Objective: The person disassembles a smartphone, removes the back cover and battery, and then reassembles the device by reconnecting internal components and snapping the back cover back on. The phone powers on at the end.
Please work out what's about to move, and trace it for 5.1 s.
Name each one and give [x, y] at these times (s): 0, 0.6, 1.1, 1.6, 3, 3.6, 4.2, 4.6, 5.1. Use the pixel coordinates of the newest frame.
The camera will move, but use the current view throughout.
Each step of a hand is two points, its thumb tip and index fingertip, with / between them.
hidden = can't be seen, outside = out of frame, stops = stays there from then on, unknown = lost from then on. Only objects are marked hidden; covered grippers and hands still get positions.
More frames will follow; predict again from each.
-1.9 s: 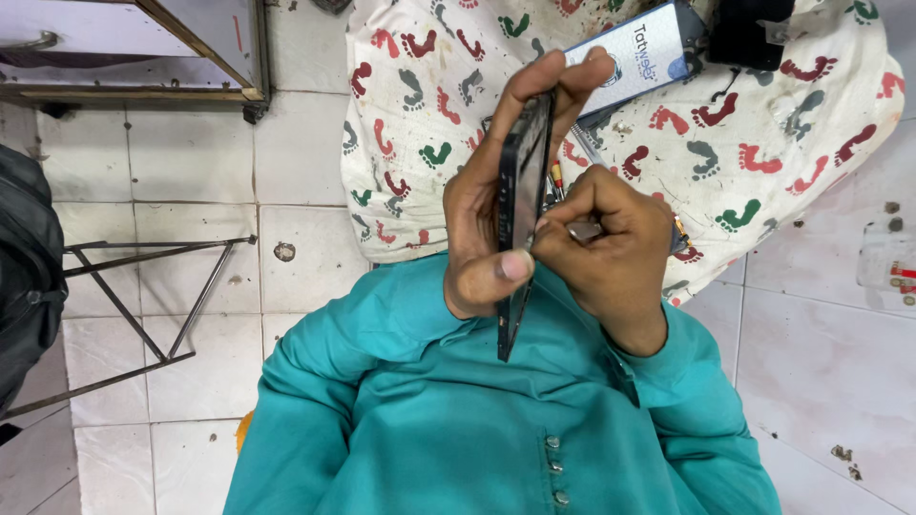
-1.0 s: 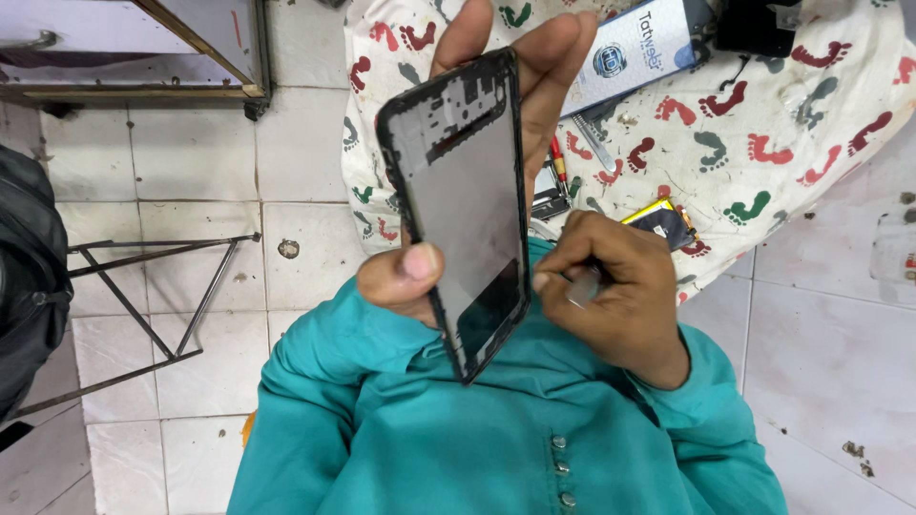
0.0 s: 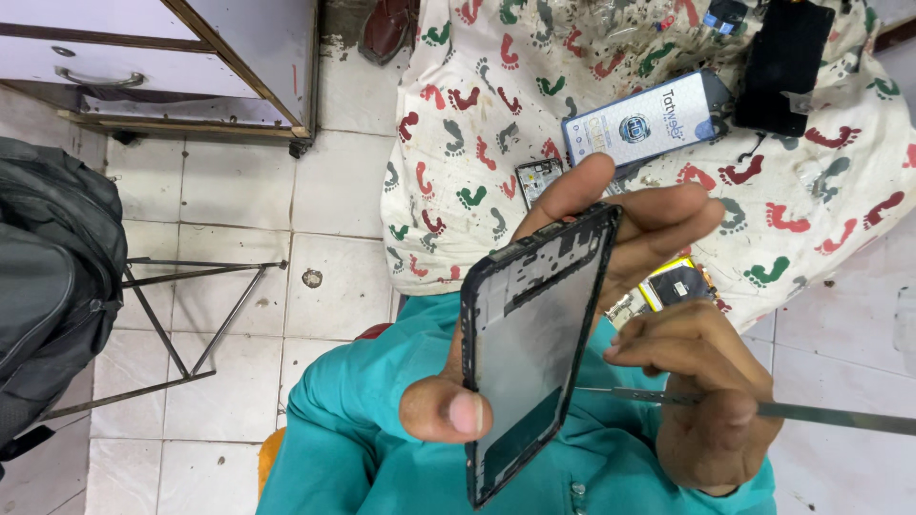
black phone frame with grey plate: [532, 351] [573, 343] [625, 382] [613, 344] [615, 362] [563, 335] [589, 391] [619, 399] [637, 363]
metal tweezers: [744, 408] [669, 349] [736, 335] [696, 311] [729, 304] [757, 331] [776, 360] [778, 373] [778, 307]
left hand: [469, 402]/[607, 153] [556, 462]/[621, 252] [609, 475]/[686, 336] [597, 434]/[668, 286] [595, 449]/[678, 307] [511, 381]/[649, 216] [508, 423]/[705, 298] [586, 453]/[696, 339] [611, 431]/[692, 313]
right hand: [758, 407]/[625, 352] [608, 307]/[620, 283] [680, 287]/[688, 274] [621, 279]/[641, 266] [650, 281]/[654, 258] [692, 280]/[680, 273] [677, 323]/[719, 270] [678, 320]/[706, 272] [681, 303]/[690, 266]

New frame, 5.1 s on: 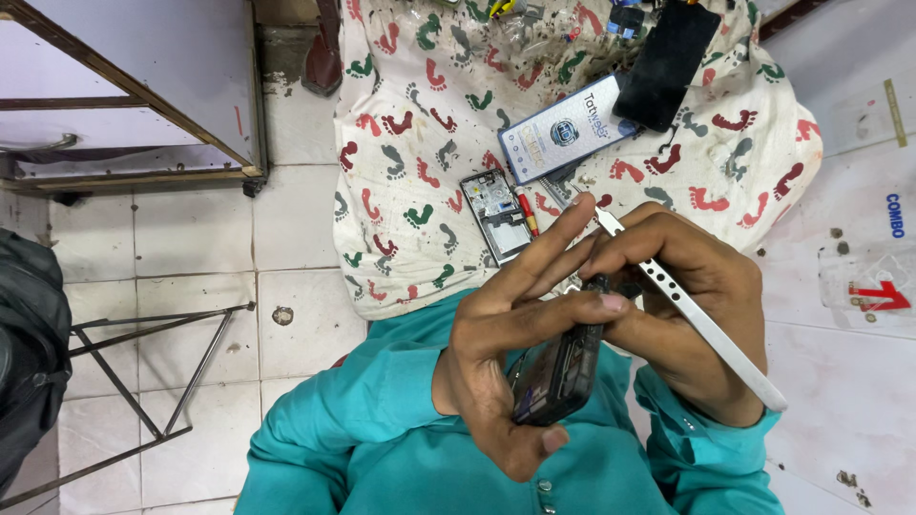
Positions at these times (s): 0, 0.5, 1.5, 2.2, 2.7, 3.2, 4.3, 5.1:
black phone frame with grey plate: [561, 365] [567, 385] [580, 373] [513, 362] [513, 368] [513, 363] [509, 377] [491, 363]
metal tweezers: [676, 295] [687, 305] [694, 303] [663, 397] [660, 398] [654, 383] [638, 398] [714, 351]
left hand: [548, 431]/[601, 312] [556, 447]/[613, 338] [567, 434]/[627, 324] [485, 388]/[543, 254] [497, 410]/[546, 268] [488, 397]/[554, 260] [472, 421]/[542, 284] [443, 361]/[559, 257]
right hand: [599, 304]/[600, 270] [598, 313]/[610, 293] [616, 299]/[625, 280] [604, 336]/[617, 296] [596, 330]/[599, 302] [592, 315]/[635, 326] [601, 345]/[662, 350] [628, 295]/[703, 361]

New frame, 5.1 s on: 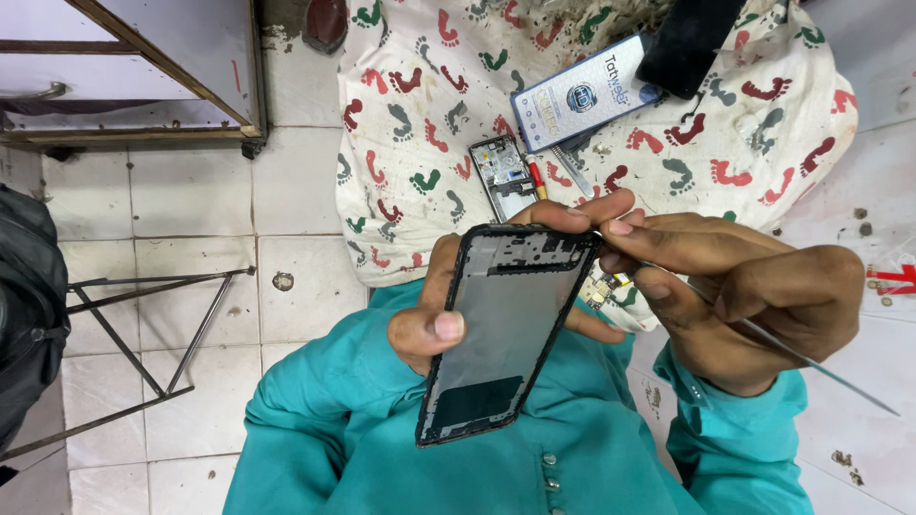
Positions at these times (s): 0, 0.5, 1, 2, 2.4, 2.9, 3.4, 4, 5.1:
black phone frame with grey plate: [501, 329] [503, 324] [529, 334] [492, 356] [543, 403] hidden [428, 197] [435, 200] [451, 208]
metal tweezers: [744, 323] [698, 345] [676, 371] [751, 330] [797, 296] [645, 214] [584, 216] hidden hidden
open phone chassis: [505, 179] [505, 179] [505, 179] [505, 179] [505, 179] [505, 179] [505, 179] [519, 177] [544, 166]
left hand: [450, 325]/[580, 217] [458, 312]/[569, 210] [492, 364]/[561, 245] [428, 346]/[568, 251] [427, 412]/[599, 322] [496, 246]/[546, 149] [400, 175]/[399, 131] [408, 171]/[396, 138] [510, 196]/[492, 133]
right hand: [655, 260]/[729, 334] [621, 266]/[683, 294] [629, 288]/[684, 314] [720, 311]/[759, 287] [747, 279]/[773, 242] [612, 237]/[630, 260] [574, 244]/[591, 225] [489, 228]/[541, 174] [510, 223]/[565, 127]

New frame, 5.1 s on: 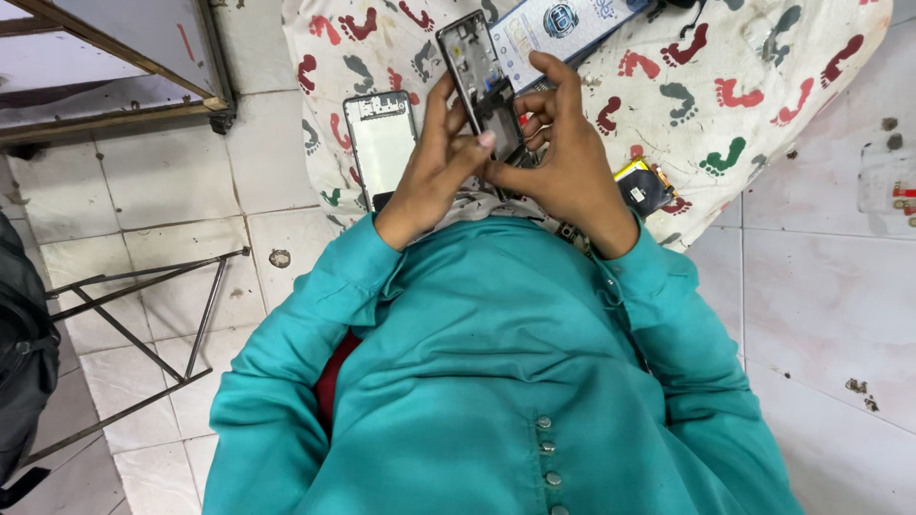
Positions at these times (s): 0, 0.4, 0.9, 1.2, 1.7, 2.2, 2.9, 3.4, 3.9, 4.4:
open phone chassis: [484, 93] [478, 141] [461, 145] [462, 142] [413, 123] [425, 131] [520, 193] [531, 262] [546, 257] [560, 251]
small black speaker module: [494, 103] [490, 131] [559, 130] [541, 165] [517, 176] stops
green phone motherboard: [571, 235] [571, 235] [571, 235] [571, 235] [575, 241] [583, 239] [681, 250] [606, 248] [616, 233] [616, 250]
left hand: [483, 143]/[458, 71] [476, 169]/[472, 87] [464, 180]/[461, 97] [458, 178]/[450, 94] [417, 161]/[407, 79] [420, 163]/[411, 85] [465, 186]/[495, 142] [515, 234]/[542, 222] [517, 235]/[544, 219] [507, 281]/[536, 217]
right hand: [486, 174]/[539, 55] [504, 152]/[505, 106] [567, 152]/[592, 130] [541, 182]/[557, 159] [604, 265]/[617, 244] [584, 251]/[617, 230] [712, 261]/[729, 245] [639, 255]/[664, 242] [644, 242]/[673, 235] [639, 259]/[667, 251]

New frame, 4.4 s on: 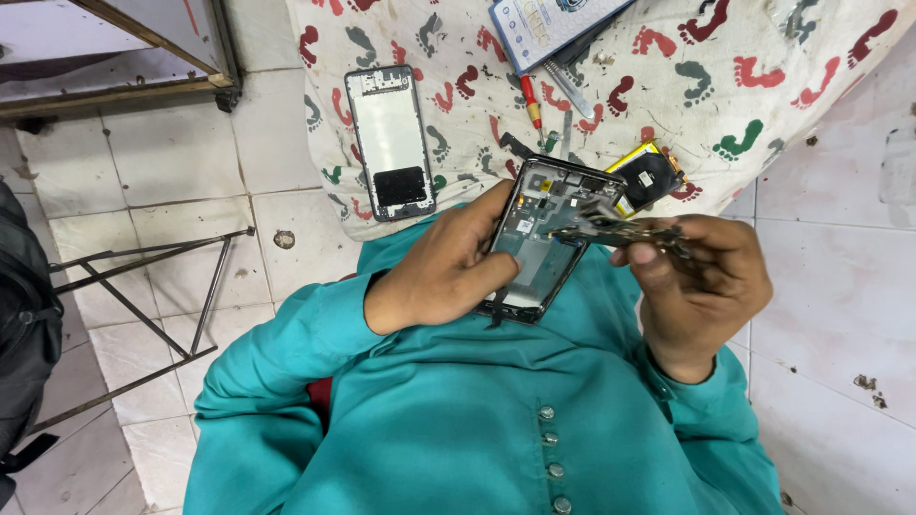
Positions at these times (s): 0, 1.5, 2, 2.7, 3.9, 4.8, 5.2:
open phone chassis: [550, 237] [561, 244] [560, 245] [558, 244] [553, 245] [552, 248] [565, 257]
green phone motherboard: [624, 233] [585, 253] [588, 242] [585, 226] [576, 265] [586, 271] [595, 295]
left hand: [507, 262]/[539, 194] [533, 269]/[544, 217] [549, 263]/[547, 224] [550, 255]/[547, 214] [508, 275]/[559, 252] [527, 279]/[557, 251] [526, 293]/[567, 270]
right hand: [650, 241]/[681, 232] [593, 264]/[635, 252] [594, 256]/[642, 242] [599, 240]/[644, 225] [592, 197]/[605, 175] [599, 204]/[588, 172] [595, 203]/[602, 185]

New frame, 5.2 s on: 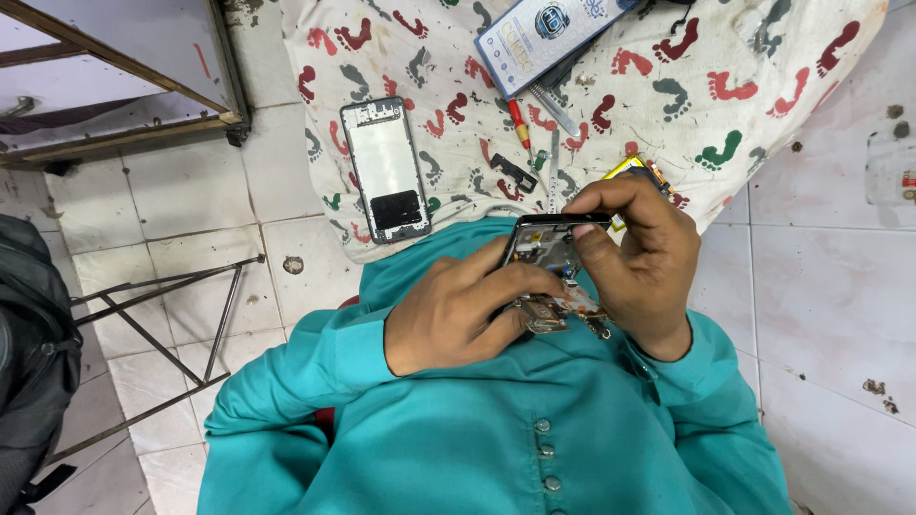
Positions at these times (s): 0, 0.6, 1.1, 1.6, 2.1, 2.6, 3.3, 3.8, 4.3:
open phone chassis: [551, 275] [535, 263] [531, 263] [531, 263] [525, 259] [526, 263] [535, 264] [538, 266] [523, 262]
green phone motherboard: [563, 310] [552, 276] [548, 274] [550, 275] [550, 252] [548, 251] [550, 263] [562, 281] [540, 293]
left hand: [516, 310]/[552, 287] [529, 285]/[542, 261] [525, 283]/[537, 259] [526, 286]/[541, 258] [532, 271]/[537, 237] [531, 272]/[535, 232] [541, 287]/[542, 249] [540, 297]/[544, 268] [512, 308]/[530, 271]
right hand: [577, 222]/[582, 205] [626, 247]/[633, 214] [567, 233]/[568, 211] [572, 222]/[572, 208] [596, 246]/[610, 235] [556, 261]/[559, 258] [557, 278]/[575, 272] [624, 252]/[649, 255] [587, 252]/[607, 248]

